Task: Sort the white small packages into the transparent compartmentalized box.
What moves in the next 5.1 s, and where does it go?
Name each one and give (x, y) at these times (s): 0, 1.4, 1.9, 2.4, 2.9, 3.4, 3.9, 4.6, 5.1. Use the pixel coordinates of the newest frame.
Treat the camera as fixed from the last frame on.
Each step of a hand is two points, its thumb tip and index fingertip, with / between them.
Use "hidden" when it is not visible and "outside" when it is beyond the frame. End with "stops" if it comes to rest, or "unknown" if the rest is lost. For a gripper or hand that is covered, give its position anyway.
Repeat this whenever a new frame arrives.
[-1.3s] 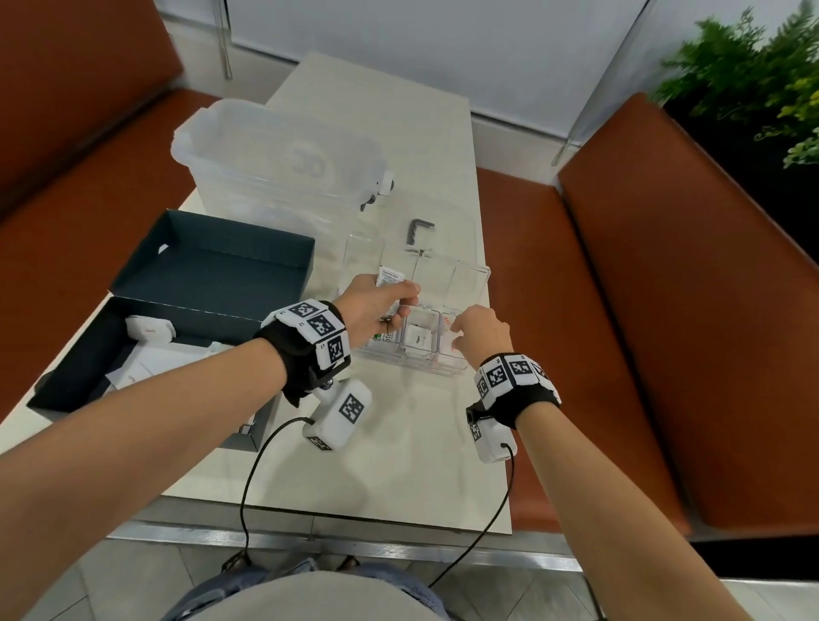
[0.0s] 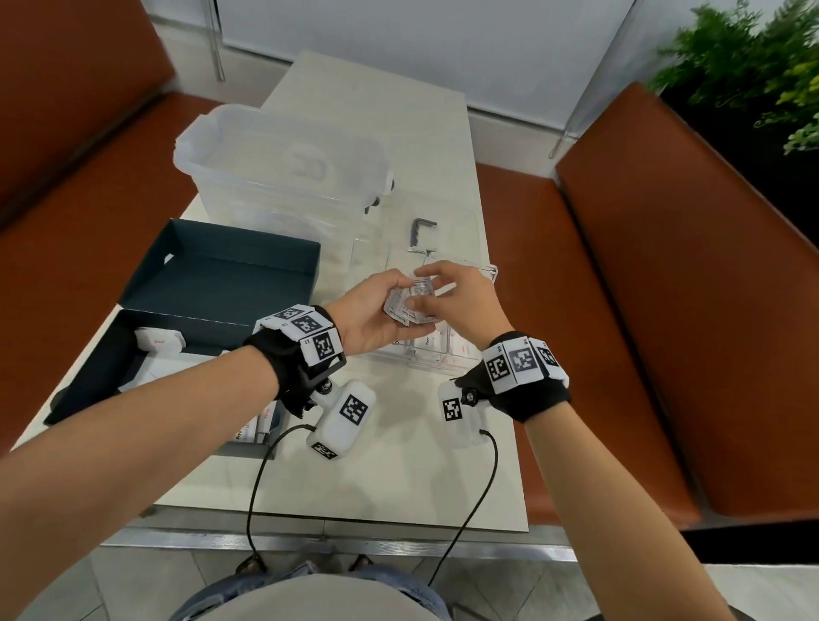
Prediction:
small stack of white sachets: (409, 303) (331, 288) (341, 289) (379, 302) (391, 294) (395, 288) (394, 318) (387, 324) (387, 324)
left hand: (412, 283)/(438, 288) (336, 280)/(353, 278) (338, 267)/(365, 279) (371, 310)/(388, 288) (381, 311)/(389, 287) (386, 300)/(394, 274) (355, 333)/(361, 326) stops
right hand: (409, 299)/(415, 272) (399, 314)/(387, 310) (401, 330)/(392, 325) (385, 288)/(384, 277) (406, 290)/(400, 286) (409, 284)/(404, 282) (415, 301)/(403, 297) (395, 316)/(393, 309) (407, 310)/(400, 319)

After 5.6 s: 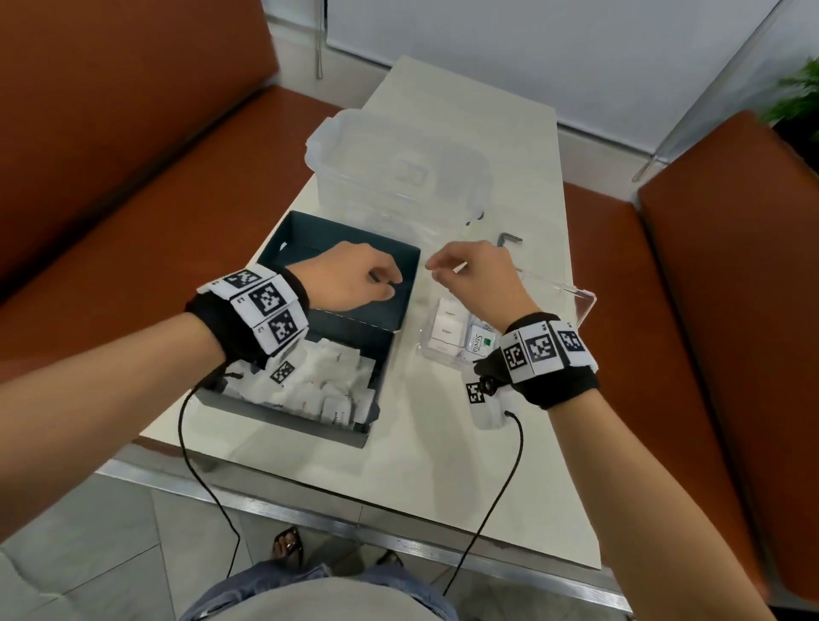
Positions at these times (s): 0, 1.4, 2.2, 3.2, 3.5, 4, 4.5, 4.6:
bunch of white sachets: hidden hidden (308, 322) (472, 251) (470, 272) (469, 277) (457, 273) (454, 269)
white sachet with red print: hidden hidden hidden hidden hidden (508, 269) (516, 280) (533, 276)
left hand: (394, 288)/(402, 278) (238, 320)/(241, 306) (240, 306)/(239, 280) (484, 212)/(504, 229) (482, 261)/(488, 255) (490, 265)/(489, 263) (475, 294)/(472, 274) (471, 288)/(465, 269)
right hand: (437, 268)/(428, 268) (283, 395)/(284, 377) (319, 310)/(318, 306) (486, 238)/(484, 242) (486, 267)/(488, 270) (499, 282)/(503, 279) (521, 288)/(515, 286) (540, 281)/(532, 280)

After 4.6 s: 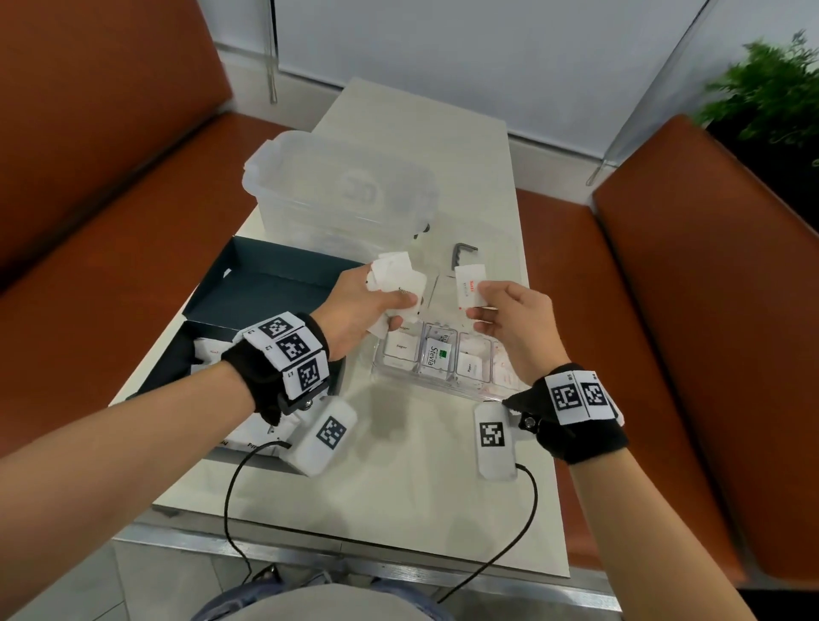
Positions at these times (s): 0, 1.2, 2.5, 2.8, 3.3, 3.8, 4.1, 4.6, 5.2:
bunch of white sachets: (395, 284) (425, 301) (394, 283) (376, 279) (367, 282) (367, 283) (365, 282) (368, 282) (400, 289)
white sachet with red print: (470, 286) (507, 363) (508, 365) hidden hidden hidden hidden hidden hidden
white sachet with dark print: hidden hidden (459, 293) (427, 305) (401, 339) (398, 343) stops
left hand: (412, 302)/(408, 283) (439, 318)/(434, 298) (406, 270)/(412, 273) (390, 268)/(396, 267) (380, 270)/(385, 268) (378, 270)/(384, 269) (376, 269)/(380, 269) (378, 269)/(382, 268) (427, 304)/(423, 292)
right hand: (482, 290)/(474, 290) (514, 370)/(511, 373) (482, 293)/(478, 287) (441, 307)/(430, 306) (415, 326)/(408, 326) (402, 333)/(397, 320) (405, 325)/(397, 326) (400, 335)/(397, 332) (432, 289)/(430, 283)

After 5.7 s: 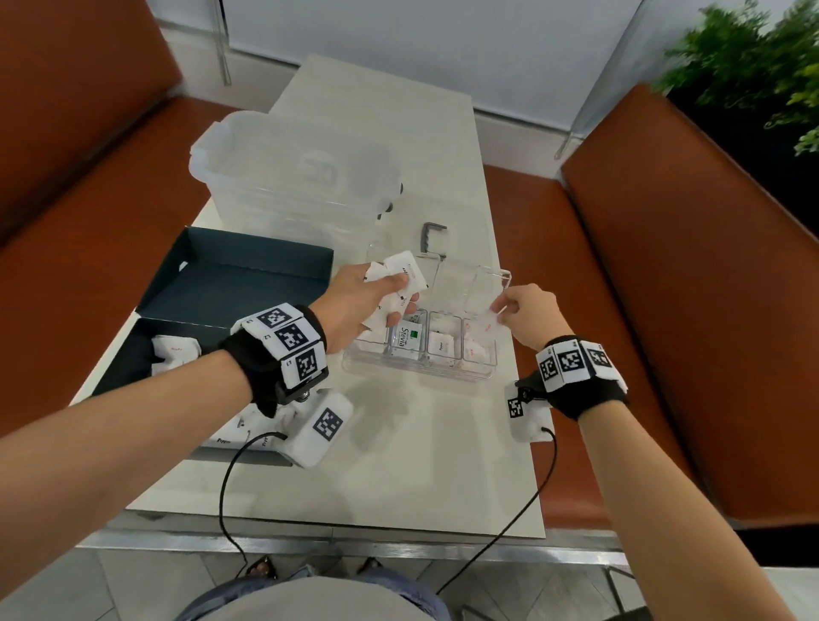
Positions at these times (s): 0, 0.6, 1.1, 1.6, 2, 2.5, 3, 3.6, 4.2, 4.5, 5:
bunch of white sachets: (395, 284) (395, 287) (395, 292) (383, 296) (376, 298) (381, 299) (378, 301) (387, 291) (370, 286) (343, 274) (309, 277)
white sachet with red print: (486, 321) (473, 338) (476, 346) (476, 346) hidden hidden hidden hidden hidden hidden hidden
white sachet with dark print: hidden hidden (416, 286) (452, 297) (444, 331) (439, 340) (439, 342) (439, 342) (439, 342) hidden hidden
white sachet with dark print: hidden hidden hidden hidden hidden hidden hidden hidden hidden (373, 271) (364, 323)
left hand: (404, 277)/(406, 280) (404, 282)/(406, 283) (413, 292)/(407, 288) (397, 272)/(401, 282) (388, 271)/(392, 280) (393, 272)/(400, 282) (383, 261)/(400, 284) (397, 290)/(401, 270) (381, 277)/(380, 268) (354, 271)/(350, 263) (330, 272)/(327, 264)
right hand: (509, 311)/(492, 314) (480, 347)/(473, 341) (461, 292)/(460, 296) (466, 288)/(460, 284) (461, 313)/(457, 315) (453, 319)/(450, 317) (451, 306)/(443, 307) (385, 299)/(405, 275) (397, 277)/(387, 272) (384, 281)/(386, 271) (382, 305)/(369, 305)

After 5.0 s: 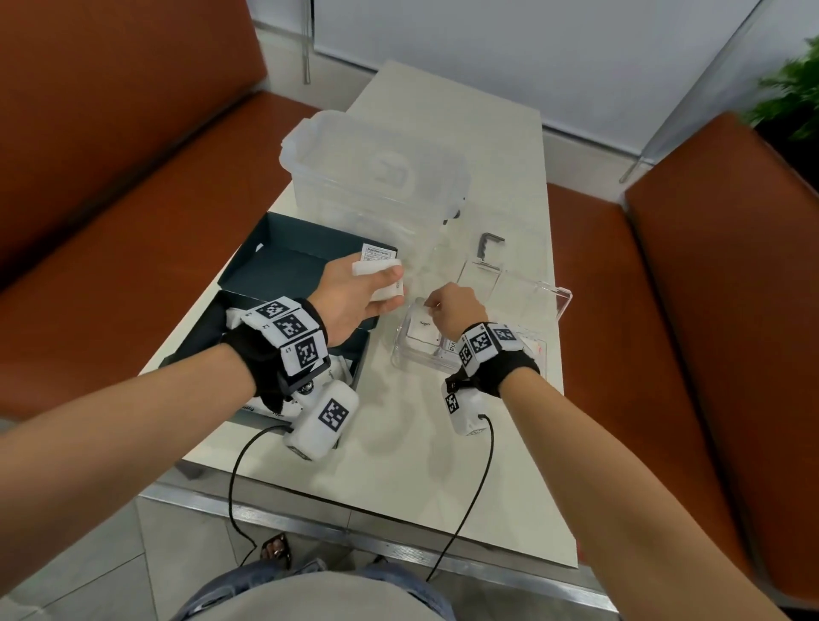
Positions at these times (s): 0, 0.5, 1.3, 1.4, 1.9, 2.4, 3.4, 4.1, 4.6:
bunch of white sachets: (379, 271) (381, 270) (431, 269) (430, 264) (431, 283) (387, 267) hidden hidden hidden
white sachet with dark print: hidden hidden (459, 293) (463, 292) (462, 306) (428, 325) (428, 331) hidden hidden
white and green Stevia sachet: hidden hidden hidden hidden hidden hidden (431, 278) (483, 314) (459, 338)
left hand: (400, 268)/(397, 261) (403, 269)/(399, 259) (459, 271)/(454, 271) (459, 264)/(454, 267) (459, 299)/(457, 291) (400, 262)/(406, 274) (437, 259)/(452, 271) (475, 320)/(477, 306) (434, 312)/(441, 300)
right hand: (438, 308)/(425, 306) (436, 325)/(427, 317) (456, 275)/(463, 262) (469, 280)/(473, 274) (466, 283)/(463, 275) (448, 309)/(429, 306) (481, 282)/(472, 285) (499, 307)/(498, 301) (477, 309)/(473, 311)

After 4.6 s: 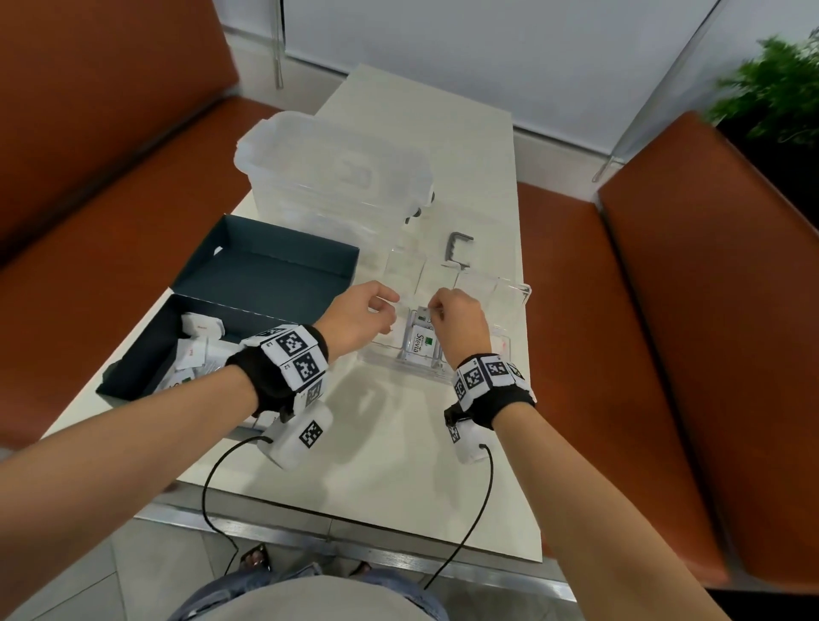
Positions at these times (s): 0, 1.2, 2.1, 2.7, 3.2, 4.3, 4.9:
bunch of white and green sachets: hidden hidden hidden hidden (186, 360) (235, 293) (379, 278)
left hand: (392, 310)/(399, 298) (310, 272)/(321, 262) (160, 327)/(165, 322) (162, 328)/(167, 335) (164, 328)/(168, 326) (177, 226)/(186, 231) (393, 250)/(415, 250)
right hand: (439, 306)/(436, 309) (354, 243)/(335, 239) (219, 395)/(201, 348) (191, 385)/(182, 356) (178, 394)/(192, 386) (228, 276)/(224, 260) (384, 256)/(399, 229)

